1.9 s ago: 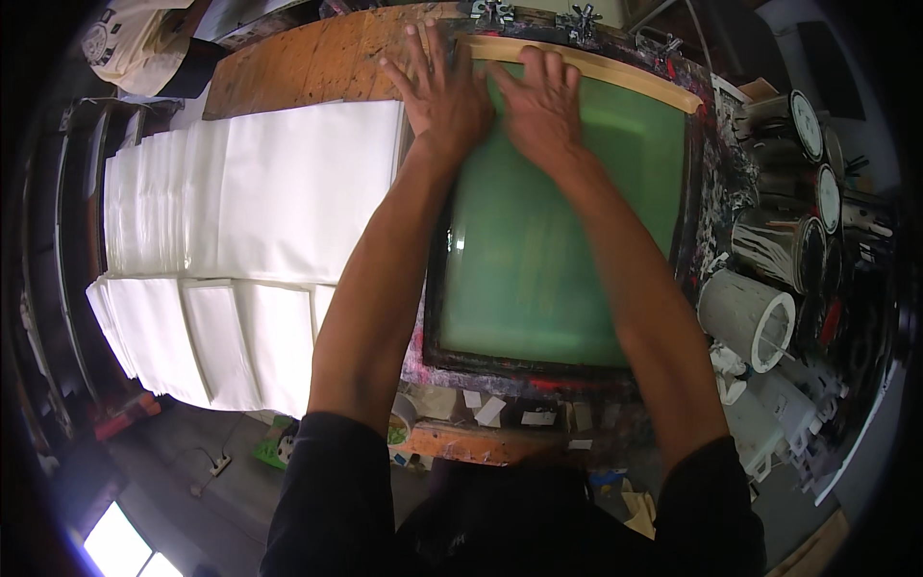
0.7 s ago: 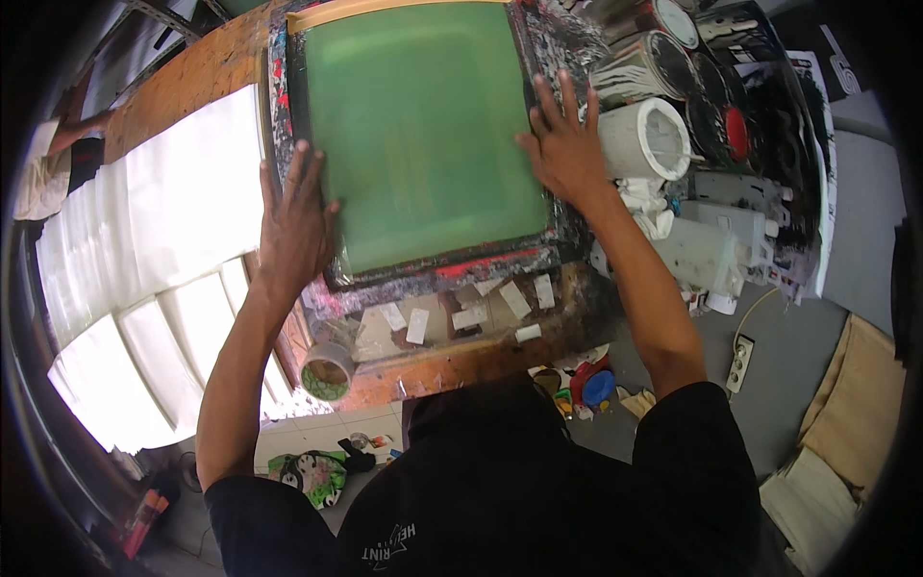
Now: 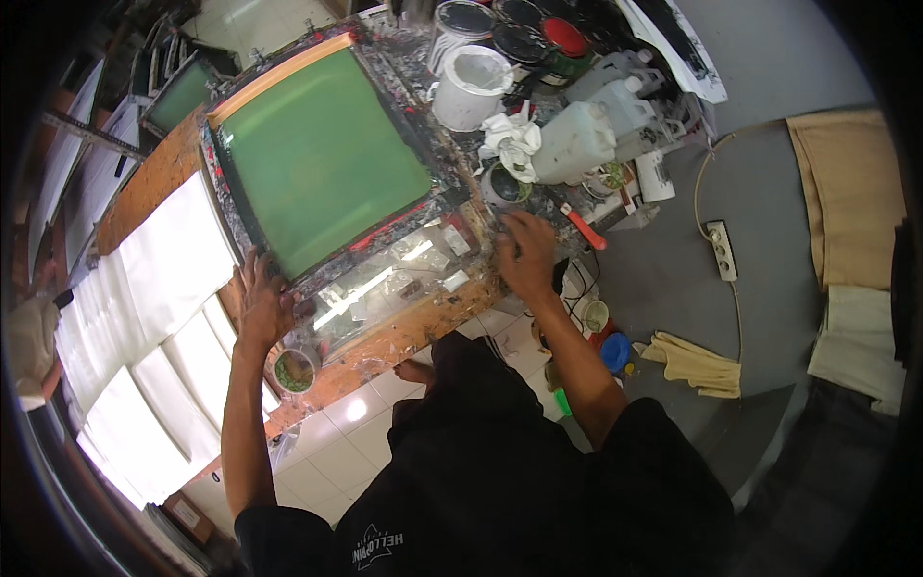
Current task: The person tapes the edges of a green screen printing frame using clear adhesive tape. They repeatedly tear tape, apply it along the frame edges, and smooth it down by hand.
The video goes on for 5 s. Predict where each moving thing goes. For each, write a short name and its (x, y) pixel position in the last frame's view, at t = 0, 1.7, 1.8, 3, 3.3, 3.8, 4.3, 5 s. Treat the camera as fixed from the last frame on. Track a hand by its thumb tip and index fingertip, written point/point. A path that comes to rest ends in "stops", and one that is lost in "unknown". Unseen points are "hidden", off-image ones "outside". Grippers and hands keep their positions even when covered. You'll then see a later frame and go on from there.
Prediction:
clear tape roll with green core: (296, 366) (488, 187) (491, 184) (547, 410) (515, 430) (505, 423) (503, 421) (504, 441)
red utility knife: (583, 226) (583, 226) (583, 226) (583, 226) (583, 226) (583, 226) (586, 208) (504, 429)
strip of clear tape: hidden (372, 251) (375, 248) (434, 365) (437, 377) (442, 374) (435, 373) (450, 388)
left hand: (288, 299)/(286, 281) (279, 310)/(283, 312) (283, 311)/(287, 313) (350, 330)/(341, 327) (368, 318)/(307, 313) (498, 434)/(483, 426) (489, 422)/(480, 410) (484, 420)/(487, 421)
right hand: (501, 239)/(502, 220) (467, 191)/(480, 190) (467, 185)/(482, 184) (555, 391)/(556, 397) (521, 417)/(520, 420) (508, 430)/(510, 425) (586, 211)/(589, 197) (520, 411)/(521, 404)

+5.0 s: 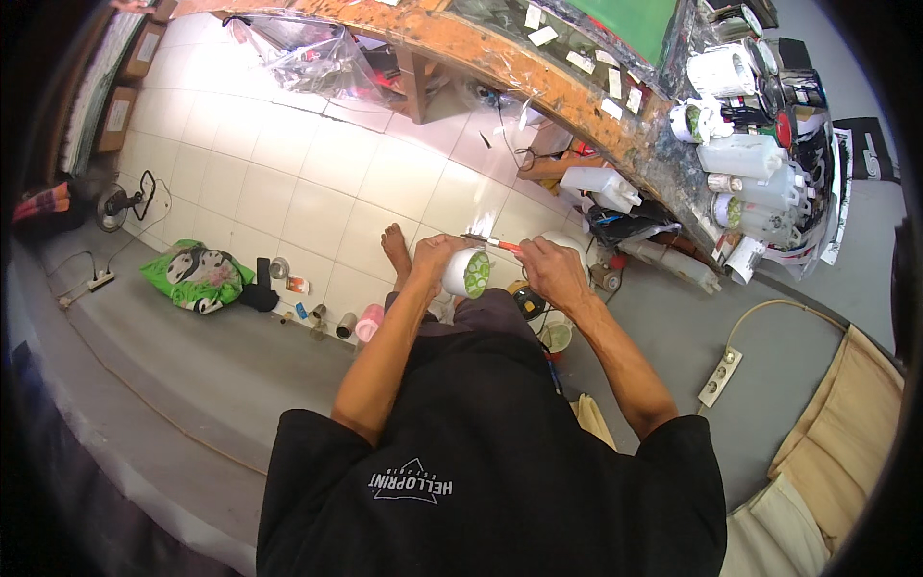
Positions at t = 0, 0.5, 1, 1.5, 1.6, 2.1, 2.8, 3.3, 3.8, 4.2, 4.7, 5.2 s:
clear tape roll with green core: (467, 273) (471, 276) (456, 284) (494, 275) (514, 275) (652, 245) (702, 226) (707, 219) stops
red utility knife: (503, 245) (497, 242) (595, 266) hidden hidden hidden hidden hidden hidden hidden hidden hidden
strip of clear tape: (485, 180) (499, 174) (493, 189) (511, 177) (520, 180) (633, 173) (526, 116) (476, 98) (487, 131) (495, 164) (504, 173) (531, 158)
left hand: (470, 240)/(467, 246) (482, 243)/(471, 249) (463, 270)/(454, 266) (493, 268)/(489, 259) (513, 267)/(508, 258) (643, 233)/(651, 230) (670, 232)/(654, 213) (475, 148)/(466, 112) (465, 189)/(478, 173) (472, 203)/(470, 183) (489, 248)/(489, 241) (494, 199)/(492, 230)
right hand: (520, 258)/(527, 254) (518, 262)/(516, 252) (586, 277)/(585, 286) (584, 203)/(581, 196) (579, 219)/(577, 213) (624, 258)/(630, 261) (684, 232)/(688, 227) (564, 207)/(571, 178) (465, 226)/(459, 215) (478, 242)/(469, 241) (501, 245)/(493, 239) (546, 238)/(548, 242)

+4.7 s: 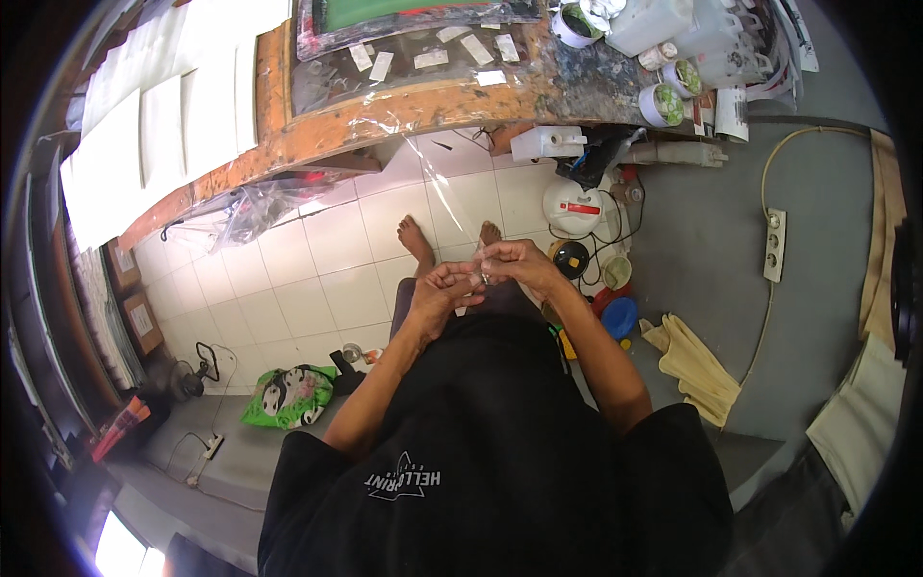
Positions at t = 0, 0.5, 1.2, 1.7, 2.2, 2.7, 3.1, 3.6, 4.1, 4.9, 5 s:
strip of clear tape: (447, 202) (449, 187) (475, 125) (425, 47) (419, 28) stops
left hand: (474, 276)/(474, 266) (448, 238)/(473, 252) (365, 82)/(383, 77) (311, 58)/(297, 60) (306, 50)/(301, 54) (312, 51)/(306, 55) (310, 55)/(305, 61) (325, 52)/(313, 59) stops
right hand: (483, 267)/(477, 261) (506, 250)/(512, 248) (615, 201)/(634, 201) (577, 46)/(586, 45) (546, 13)/(556, 19) (542, 15)/(552, 20) (530, 17)/(544, 26) (516, 22)/(542, 26) (511, 24)/(530, 26) stops

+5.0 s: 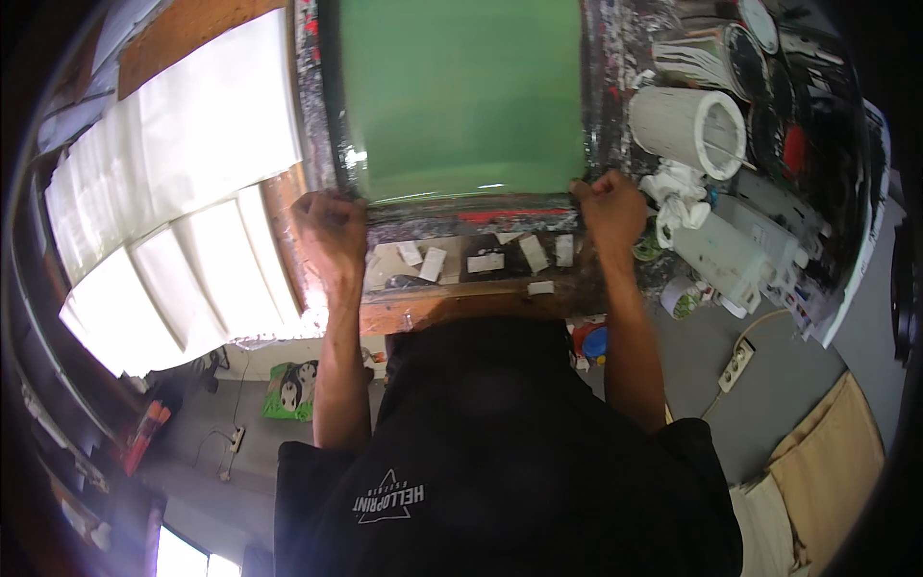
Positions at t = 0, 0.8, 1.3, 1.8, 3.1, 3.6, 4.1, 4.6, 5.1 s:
left hand: (356, 203)/(347, 213) (359, 195)/(319, 188) (367, 192)/(330, 151) (542, 187)/(531, 105) (560, 187)/(559, 165) (572, 189)/(568, 162) (578, 188)/(573, 154) (555, 184)/(571, 173) (512, 180)/(514, 170)
right hand: (577, 187)/(597, 193) (576, 184)/(601, 195) (575, 186)/(598, 194) (570, 187)/(591, 195) (580, 193)/(591, 198) (597, 215)/(599, 202) (647, 266)/(647, 251) (662, 253)/(646, 235) (552, 205)/(542, 194)

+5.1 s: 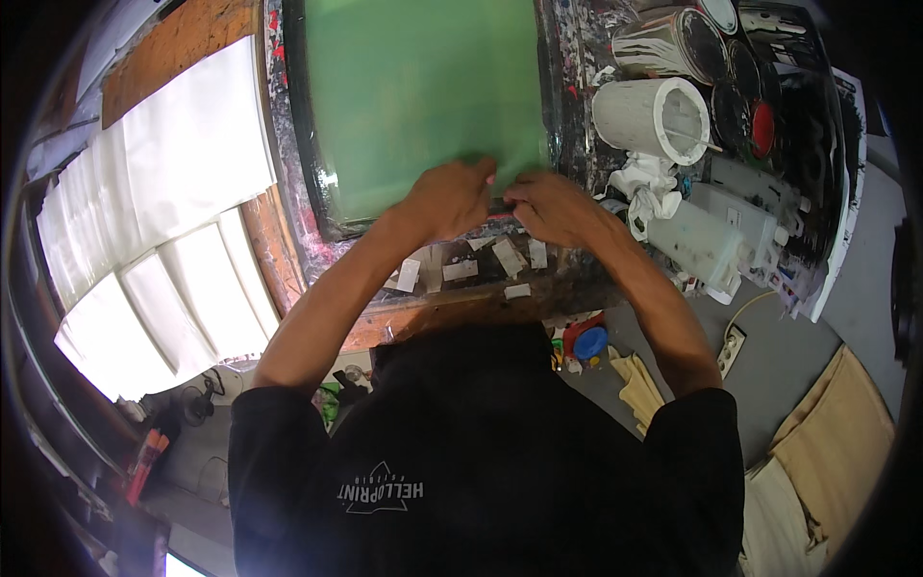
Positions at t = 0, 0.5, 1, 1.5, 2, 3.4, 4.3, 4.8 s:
left hand: (479, 186)/(482, 176) (382, 228)/(366, 210) (370, 259)/(342, 229) (331, 216)/(306, 200) (410, 215)/(418, 185) (522, 240)/(542, 210) (361, 232)/(340, 205) (316, 201)/(280, 153)
right hand: (521, 207)/(512, 197) (539, 223)/(535, 201) (545, 220)/(543, 203) (543, 216)/(551, 206) (550, 225)/(548, 201) (580, 233)/(564, 203) (577, 254)/(571, 198) (512, 296)/(497, 282)

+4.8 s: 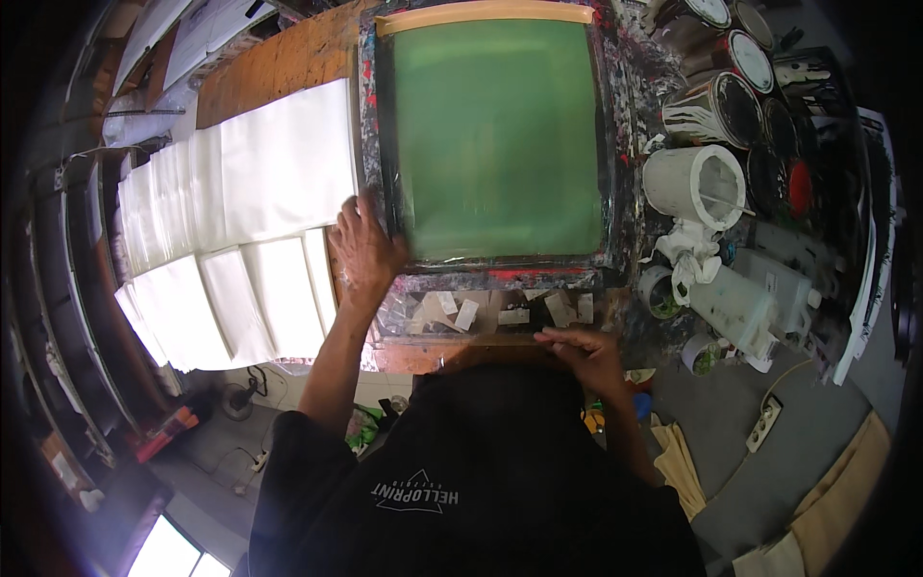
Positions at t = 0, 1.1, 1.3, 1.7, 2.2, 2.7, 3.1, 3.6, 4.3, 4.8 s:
left hand: (393, 236)/(366, 188) (390, 32)/(353, 29) (392, 29)/(349, 27) (499, 166)/(485, 106) (508, 395)/(523, 402) (294, 408)/(299, 406) (315, 379)/(319, 374) (305, 323)/(308, 328) (299, 315)/(283, 311) (327, 367)/(308, 375)
right hand: (556, 345)/(544, 331) (548, 331)/(550, 313) (547, 328)/(547, 309) (676, 288)/(603, 225) (649, 423)/(555, 381) (630, 428)/(581, 383) (546, 386)/(534, 371) (560, 406)/(553, 396) (650, 390)/(667, 382) (681, 365)/(691, 359)

